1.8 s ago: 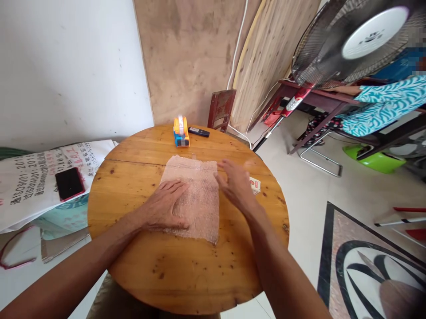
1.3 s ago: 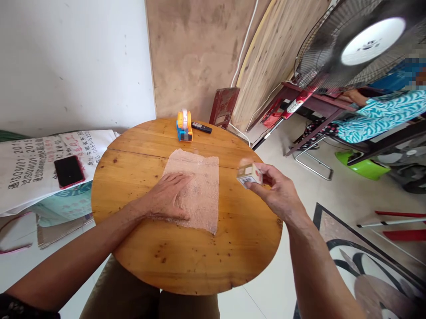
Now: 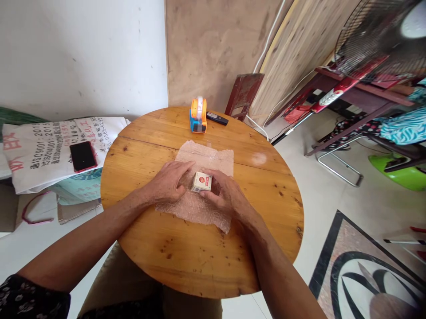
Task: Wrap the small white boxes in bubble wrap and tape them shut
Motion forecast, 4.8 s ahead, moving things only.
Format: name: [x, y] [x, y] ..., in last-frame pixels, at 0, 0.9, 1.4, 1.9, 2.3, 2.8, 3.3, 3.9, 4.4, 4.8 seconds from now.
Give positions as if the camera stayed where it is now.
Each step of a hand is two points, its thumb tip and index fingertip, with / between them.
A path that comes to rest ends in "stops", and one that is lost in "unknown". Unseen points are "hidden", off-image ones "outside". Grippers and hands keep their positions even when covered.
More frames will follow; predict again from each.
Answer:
pink bubble wrap sheet: [199, 186] [199, 186] [199, 186] [199, 186] [202, 186] [206, 177] [209, 173] [208, 174] [206, 174] [208, 170]
left hand: [180, 186]/[195, 164] [180, 186]/[196, 166] [180, 187]/[196, 167] [180, 186]/[194, 166] [178, 222]/[190, 212] [196, 199]/[197, 204] [203, 179]/[200, 180] [204, 180]/[201, 184] [203, 180]/[205, 177] [206, 178]/[206, 178]
right hand: [202, 191]/[201, 172] [224, 169]/[222, 161] [228, 168]/[230, 162] [227, 169]/[228, 164] [229, 167]/[229, 159] [233, 164]/[227, 159] [218, 187]/[216, 166] [217, 182]/[217, 180] [218, 183]/[217, 175] [202, 192]/[203, 186]

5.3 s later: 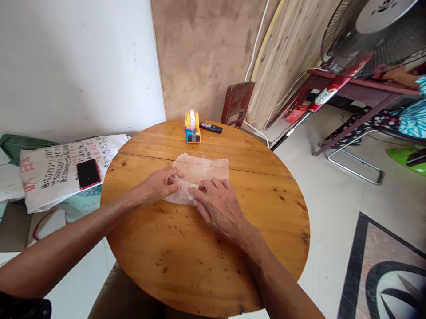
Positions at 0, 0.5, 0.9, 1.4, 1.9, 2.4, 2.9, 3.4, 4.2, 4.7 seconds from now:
small white box with red print: [191, 191] [191, 188] [192, 189] [199, 191] [207, 194] [205, 195] hidden hidden hidden hidden
pink bubble wrap sheet: [196, 180] [196, 179] [200, 177] [205, 175] [209, 183] [204, 181] [204, 179] [200, 176] [198, 173] [201, 177]
left hand: [179, 187]/[183, 180] [173, 190]/[166, 179] [184, 185]/[179, 185] [193, 196]/[197, 199] [197, 194]/[199, 197] [196, 196]/[203, 195] [198, 196]/[202, 197] [197, 195]/[204, 195] [200, 192]/[197, 186] [200, 195]/[196, 195]
right hand: [196, 200]/[191, 193] [196, 198]/[192, 195] [196, 199]/[192, 195] [202, 202]/[196, 193] [221, 193]/[225, 174] [216, 195]/[225, 177] [211, 187]/[216, 176] [209, 181]/[211, 171] [205, 202]/[203, 172] [207, 191]/[201, 169]

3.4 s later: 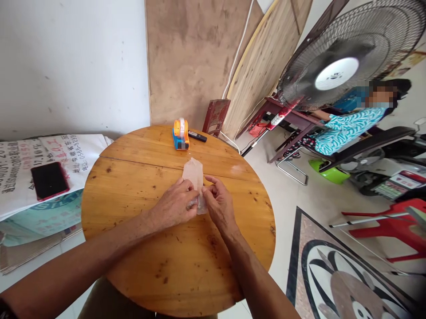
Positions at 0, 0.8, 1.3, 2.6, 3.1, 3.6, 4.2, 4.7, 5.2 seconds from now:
pink bubble wrap sheet: [194, 183] [193, 180] [196, 184] [197, 187] [197, 189] [197, 189] [197, 187] [197, 189] [197, 203]
left hand: [192, 202]/[197, 201] [196, 199]/[193, 193] [195, 202]/[191, 201] [191, 207]/[194, 203] [193, 206]/[203, 197] [192, 207]/[203, 197] [192, 205]/[201, 199] [191, 202]/[192, 192] [195, 204]/[193, 198]
right hand: [204, 188]/[203, 178] [202, 208]/[198, 180] [204, 197]/[195, 176] [206, 168]/[203, 171] [204, 165]/[205, 164] [196, 169]/[200, 163] [197, 165]/[199, 156] [202, 175]/[202, 160] [202, 211]/[204, 187]

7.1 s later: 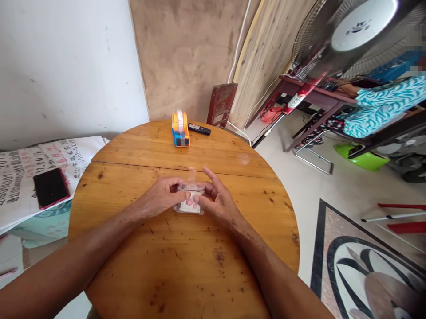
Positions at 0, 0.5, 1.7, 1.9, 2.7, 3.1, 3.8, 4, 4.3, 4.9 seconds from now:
left hand: [191, 195]/[190, 193] [190, 192]/[191, 191] [190, 190]/[188, 191] [189, 191]/[189, 190] [186, 191]/[189, 190] [185, 192]/[188, 190] [186, 192]/[191, 179] [177, 180]/[181, 168] [178, 182]/[181, 172] [185, 190]/[188, 180]
right hand: [193, 197]/[200, 167] [194, 193]/[198, 167] [195, 188]/[188, 190] [193, 193]/[185, 195] [193, 199]/[187, 201] [194, 203]/[189, 199] [193, 214]/[192, 180] [202, 208]/[200, 184] [194, 214]/[194, 204] [196, 201]/[192, 203]

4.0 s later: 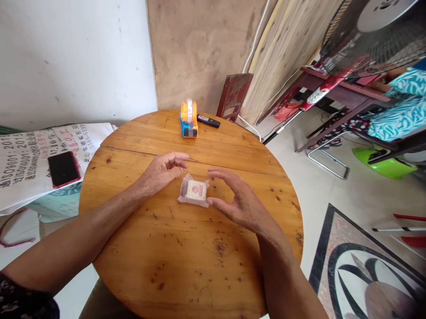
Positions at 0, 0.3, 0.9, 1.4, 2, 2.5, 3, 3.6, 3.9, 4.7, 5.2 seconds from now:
small white box with red print: [196, 191] [196, 191] [194, 191] [197, 192] [202, 202] [202, 201] [203, 198] [193, 211] [197, 211] [194, 196] [194, 196]
pink bubble wrap sheet: [194, 191] [192, 190] [193, 192] [195, 193] [204, 194] [203, 193] [204, 186] [198, 196] [201, 197] [203, 182] [199, 180]
left hand: [185, 170]/[189, 159] [185, 172]/[188, 163] [191, 180]/[195, 171] [196, 191]/[199, 172] [195, 207]/[208, 166] [194, 207]/[202, 174] [198, 207]/[203, 165] [192, 194]/[204, 172] [192, 188]/[202, 170] [194, 182]/[189, 164] [173, 164]/[171, 164]
right hand: [208, 199]/[207, 175] [200, 204]/[200, 195] [202, 192]/[198, 193] [212, 181]/[211, 185] [235, 164]/[231, 170] [241, 164]/[238, 165] [217, 172]/[221, 161] [215, 173]/[220, 180] [213, 179]/[214, 183] [222, 166]/[224, 173] [225, 168]/[227, 169]

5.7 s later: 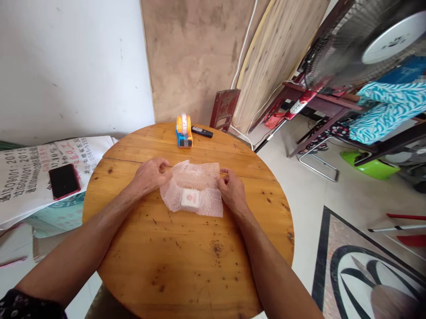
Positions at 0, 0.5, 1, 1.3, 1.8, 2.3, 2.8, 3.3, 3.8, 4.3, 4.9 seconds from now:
small white box with red print: [190, 198] [190, 198] [190, 198] [190, 198] [189, 199] [248, 188] stops
pink bubble wrap sheet: [192, 188] [191, 186] [192, 187] [192, 201] [190, 203] [185, 202] stops
right hand: [219, 178]/[217, 171] [218, 177]/[219, 169] [221, 173]/[212, 173] [219, 222]/[209, 231] [192, 212]/[188, 181] [251, 194]/[255, 177] [198, 191]/[194, 176] [196, 190]/[196, 176] [195, 188]/[194, 175] [199, 185]/[194, 176] [201, 184]/[202, 180]

